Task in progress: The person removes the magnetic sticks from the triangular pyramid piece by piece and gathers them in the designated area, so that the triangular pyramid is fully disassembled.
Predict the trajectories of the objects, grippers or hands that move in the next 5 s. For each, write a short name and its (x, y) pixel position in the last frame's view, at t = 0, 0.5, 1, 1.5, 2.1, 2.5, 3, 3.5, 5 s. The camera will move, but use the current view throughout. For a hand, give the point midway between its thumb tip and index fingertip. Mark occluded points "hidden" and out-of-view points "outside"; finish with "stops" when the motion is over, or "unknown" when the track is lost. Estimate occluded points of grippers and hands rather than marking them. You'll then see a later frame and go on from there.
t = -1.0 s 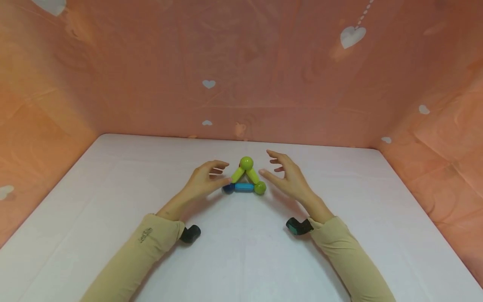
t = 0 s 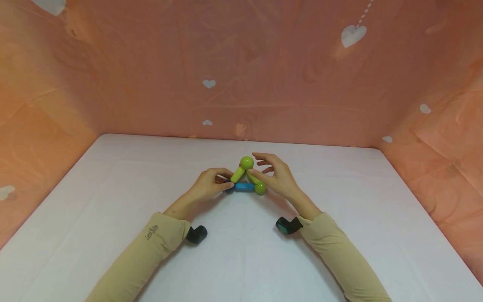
green magnetic ball: (247, 163) (247, 162) (247, 162) (247, 162) (248, 163) (247, 163) (264, 150) (255, 157) (270, 152)
lime green magnetic stick: (254, 179) (254, 179) (254, 179) (254, 179) (254, 179) (254, 179) (261, 166) (255, 173) (255, 173)
right hand: (249, 163) (243, 163) (242, 163) (243, 163) (242, 164) (243, 164) (257, 153) (251, 158) (265, 152)

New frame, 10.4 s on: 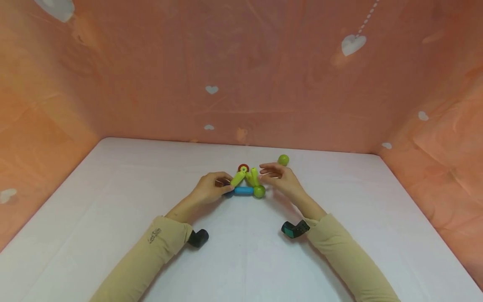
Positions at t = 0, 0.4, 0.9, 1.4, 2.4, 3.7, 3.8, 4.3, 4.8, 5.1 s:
lime green magnetic stick: (255, 177) (256, 176) (255, 176) (257, 176) (264, 172) (285, 173) stops
right hand: (257, 172) (254, 178) (253, 179) (255, 178) (262, 175) (285, 176) (285, 176) (284, 176) (280, 173) (269, 171)

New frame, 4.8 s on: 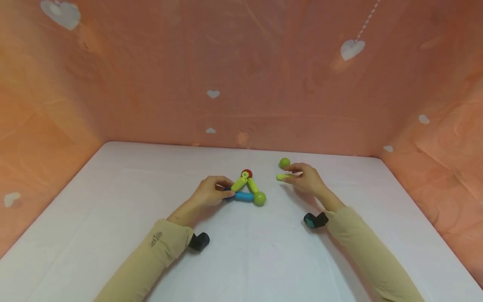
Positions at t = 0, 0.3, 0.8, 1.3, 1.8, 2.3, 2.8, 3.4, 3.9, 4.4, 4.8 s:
lime green magnetic stick: (245, 174) (245, 174) (245, 174) (245, 175) (247, 167) (248, 165) (250, 163) (253, 160) (266, 164) (280, 166) (286, 171)
right hand: (281, 175) (270, 173) (252, 174) (244, 175) (244, 169) (245, 168) (245, 167) (249, 164) (263, 168) (277, 170) (284, 176)

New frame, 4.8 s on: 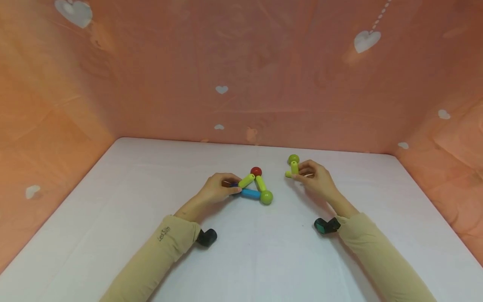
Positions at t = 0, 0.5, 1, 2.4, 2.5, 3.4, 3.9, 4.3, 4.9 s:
lime green magnetic stick: (294, 168) (296, 176) (295, 182) (291, 185) stops
right hand: (293, 173) (296, 180) (296, 185) (280, 177) (276, 178) (248, 180) (243, 182) stops

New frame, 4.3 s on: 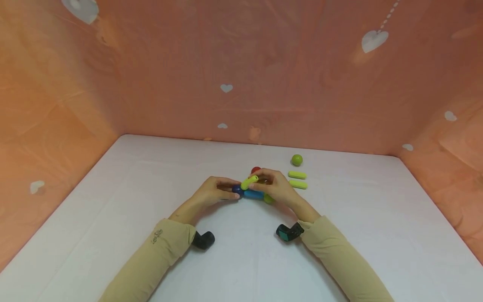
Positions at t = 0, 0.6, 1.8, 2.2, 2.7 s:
lime green magnetic stick: (250, 182) (250, 181) (286, 165) (292, 171) (297, 182)
right hand: (246, 183) (247, 182) (279, 163) (288, 170) (296, 184)

